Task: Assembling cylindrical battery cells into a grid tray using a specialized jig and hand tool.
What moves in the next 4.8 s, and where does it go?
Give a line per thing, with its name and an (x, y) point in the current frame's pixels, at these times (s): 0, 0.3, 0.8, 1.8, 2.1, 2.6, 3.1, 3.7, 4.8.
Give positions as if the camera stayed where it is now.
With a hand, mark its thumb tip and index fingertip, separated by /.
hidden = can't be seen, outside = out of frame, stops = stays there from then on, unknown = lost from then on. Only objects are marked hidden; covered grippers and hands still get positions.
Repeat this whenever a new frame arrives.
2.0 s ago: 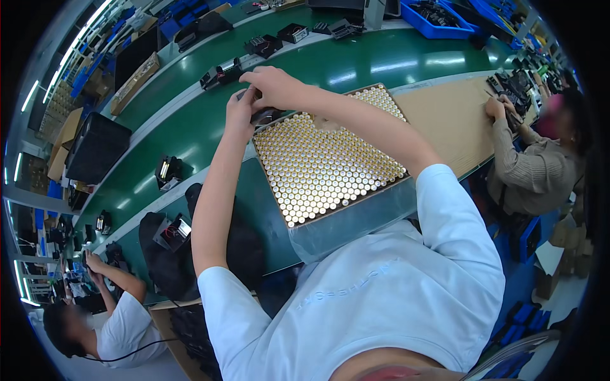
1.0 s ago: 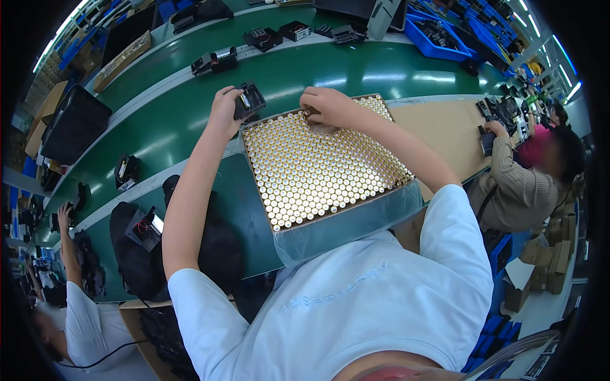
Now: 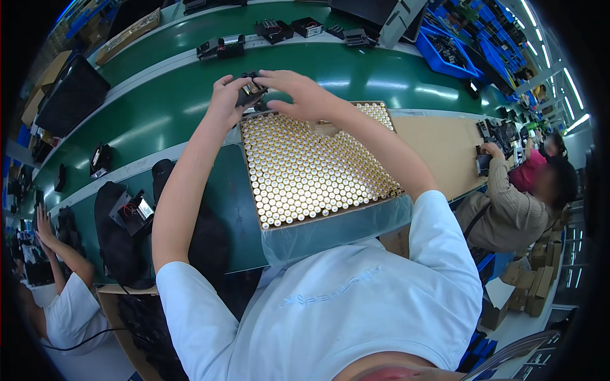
black plastic battery housing: (251, 92) (248, 89) (249, 92) (247, 94) (244, 99) (147, 142) stops
black plastic battery housing: (132, 212) (132, 212) (132, 212) (132, 212) (132, 212) (132, 212) (132, 212) (127, 202) (136, 234)
handful of gold battery cells: hidden hidden hidden hidden hidden (325, 121) (317, 124) (315, 100) (330, 118)
left hand: (246, 79)/(233, 76) (253, 89)/(235, 71) (247, 84)/(237, 75) (240, 84)/(232, 76) (240, 84)/(232, 77) (109, 170)/(103, 160) (114, 216)/(110, 209) (102, 203)/(104, 192) (111, 217)/(112, 199)
right hand: (270, 94)/(262, 84) (331, 120)/(333, 117) (268, 74)/(271, 73) (254, 87)/(253, 79) (253, 99)/(247, 90) (340, 121)/(335, 117) (330, 124)/(327, 124) (324, 110)/(321, 108) (335, 127)/(327, 123)

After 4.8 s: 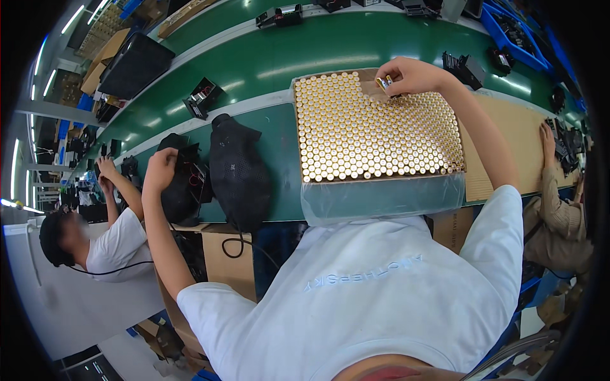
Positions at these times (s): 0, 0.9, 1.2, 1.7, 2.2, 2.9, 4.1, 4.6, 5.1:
black plastic battery housing: (191, 176) (203, 186) (204, 194) (181, 108) (298, 19) (313, 30) (269, 27) (254, 35) (246, 41)
handful of gold battery cells: (384, 84) (400, 60) (390, 50) (371, 35) (352, 20) (315, 25) (292, 36) (284, 42) hidden
left hand: (173, 163)/(176, 148) (195, 168)/(204, 153) (185, 181)/(189, 171) (143, 106)/(147, 98) (293, 23)/(281, 14) (299, 25)/(309, 26) (286, 28)/(275, 31) (283, 34)/(267, 34) (273, 43)/(255, 39)
right hand: (389, 93)/(382, 90) (395, 66)/(391, 73) (395, 64)/(397, 68) (396, 74)/(398, 69) (357, 14)/(359, 12) (318, 30)/(331, 31) (287, 16)/(279, 11) (269, 18)/(266, 17) (284, 32)/(287, 33)

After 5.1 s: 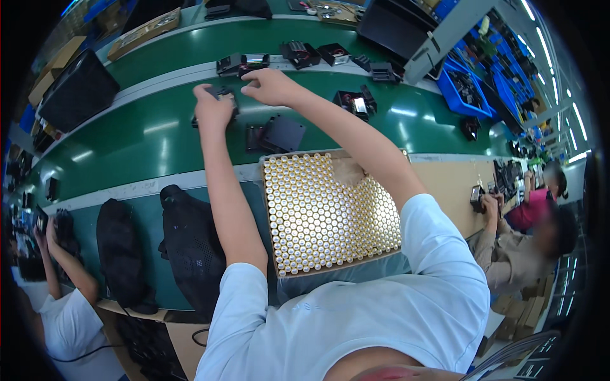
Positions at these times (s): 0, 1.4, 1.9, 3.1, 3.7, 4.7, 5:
black plastic battery housing: (221, 103) (188, 121) (188, 121) (188, 121) (188, 121) hidden hidden
black plastic battery housing: (276, 135) (258, 120) (270, 130) (334, 127) (318, 123) (320, 118) (315, 116)
handful of gold battery cells: hidden (348, 166) (350, 165) (363, 109) (340, 106) (323, 100) (312, 102)
left hand: (233, 97)/(212, 88) (235, 97)/(217, 79) (240, 114)/(241, 101) (308, 91)/(307, 86) (299, 86)/(291, 75) (312, 107)/(301, 81) (306, 105)/(296, 78)
right hand: (251, 87)/(252, 87) (333, 171)/(326, 163) (333, 168)/(332, 165) (328, 101)/(328, 106) (320, 100)/(318, 102) (309, 82)/(315, 79) (304, 91)/(314, 105)

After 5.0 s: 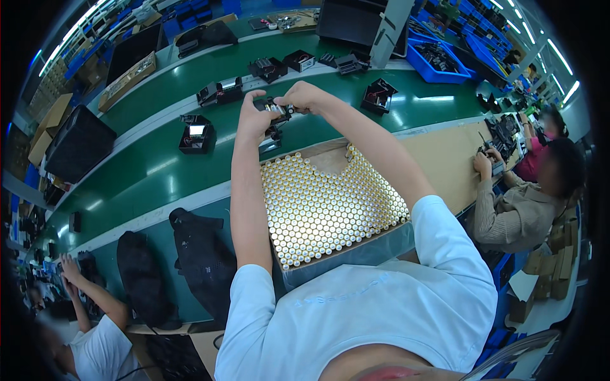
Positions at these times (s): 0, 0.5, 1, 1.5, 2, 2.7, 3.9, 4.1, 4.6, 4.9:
black plastic battery housing: (274, 120) (165, 184) stops
black plastic battery housing: (195, 134) (192, 136) (194, 106) (246, 93) (282, 112) (250, 119) (235, 135) (224, 149) stops
black plastic battery housing: (378, 96) (378, 96) (378, 96) (378, 96) (378, 96) (378, 96) (378, 96) (278, 123) (297, 139) (296, 134)
handful of gold battery cells: (276, 110) (150, 179) (150, 179) (150, 179) (150, 179) (150, 179) (150, 179) (150, 179) (150, 179) hidden
handful of gold battery cells: hidden (332, 113) (314, 160) (315, 161) (281, 111) hidden hidden hidden hidden hidden
left hand: (281, 114)/(267, 93) (180, 114)/(160, 123) (179, 106)/(176, 110) (223, 95)/(221, 92) (256, 103)/(256, 98) (245, 103)/(235, 101) (216, 128)/(195, 123) (247, 111)/(228, 102) (264, 122)/(265, 98) (262, 127)/(261, 119)
right hand: (277, 103)/(289, 113) (310, 111)/(316, 121) (319, 170)/(311, 164) (320, 170)/(312, 167) (287, 110)/(289, 113) (262, 107)/(250, 101) (286, 100)/(282, 87) (279, 113)/(273, 100) (280, 117)/(271, 117) (308, 129)/(301, 123)

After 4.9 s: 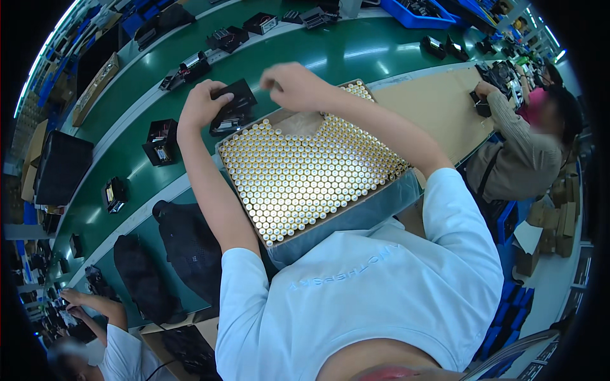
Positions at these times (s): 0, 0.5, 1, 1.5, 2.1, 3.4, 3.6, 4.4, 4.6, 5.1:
black plastic battery housing: (232, 105) (230, 89) (238, 80) (258, 78) (271, 87) (242, 94) (241, 94) (189, 130) stops
black plastic battery housing: (433, 46) (433, 46) (433, 46) (433, 46) (433, 46) (433, 46) (433, 46) (292, 90) (261, 97) (235, 107)
handful of gold battery cells: hidden (283, 134) (281, 131) (291, 109) hidden (242, 84) (242, 85) (101, 209) stops
left hand: (227, 99)/(225, 91) (216, 76)/(214, 78) (226, 82)/(209, 71) (232, 74)/(220, 66) (238, 75)/(229, 75) (238, 93)/(216, 82) (233, 92)/(216, 81) (254, 86)/(241, 74) (262, 85)/(247, 73) (241, 84)/(231, 80)
right hand: (273, 91)/(265, 86) (280, 143)/(285, 134) (275, 141)/(280, 134) (272, 116)/(273, 109) (253, 78)/(258, 80) (235, 86)/(248, 90) (236, 87)/(247, 91) (280, 72)/(290, 67) (255, 82)/(268, 79) (276, 112)/(285, 112)

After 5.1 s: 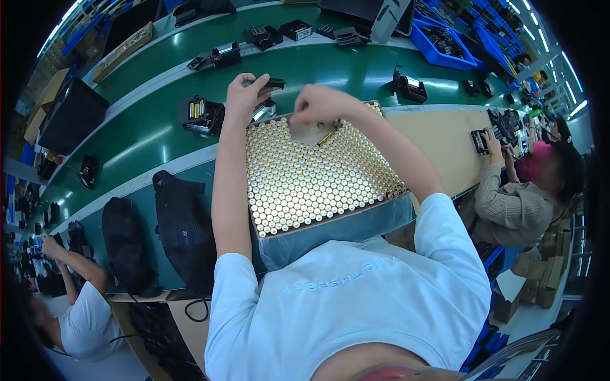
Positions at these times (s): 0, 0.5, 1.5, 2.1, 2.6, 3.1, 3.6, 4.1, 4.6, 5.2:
black plastic battery housing: (265, 95) (255, 92) (252, 91) (239, 95) (250, 96) (243, 90) (195, 114) stops
black plastic battery housing: (409, 87) (409, 87) (409, 87) (409, 87) (409, 87) (409, 87) (301, 92) (271, 98) (257, 99) (258, 97)
handful of gold battery cells: hidden (297, 139) (254, 76) (237, 86) (243, 85) (248, 84) (223, 94) (189, 111) stops
gold battery cell: (325, 138) (325, 138) (325, 138) (325, 138) (325, 138) (325, 138) (325, 138) (325, 138) (322, 133) (270, 84)
left hand: (267, 81)/(259, 76) (253, 85)/(245, 75) (245, 76)/(233, 76) (245, 78)/(226, 78) (264, 78)/(242, 69) (254, 87)/(234, 67) (216, 92)/(206, 75) (262, 99)/(261, 80) (256, 85)/(252, 76) (257, 77)/(259, 74)
right hand: (294, 114)/(303, 117) (297, 138)/(304, 139) (251, 69)/(261, 72) (247, 74)/(248, 70) (241, 54)/(244, 58) (254, 67)/(251, 72) (290, 83)/(297, 66) (304, 104)/(289, 90) (329, 132)/(324, 131) (280, 82)/(276, 78)

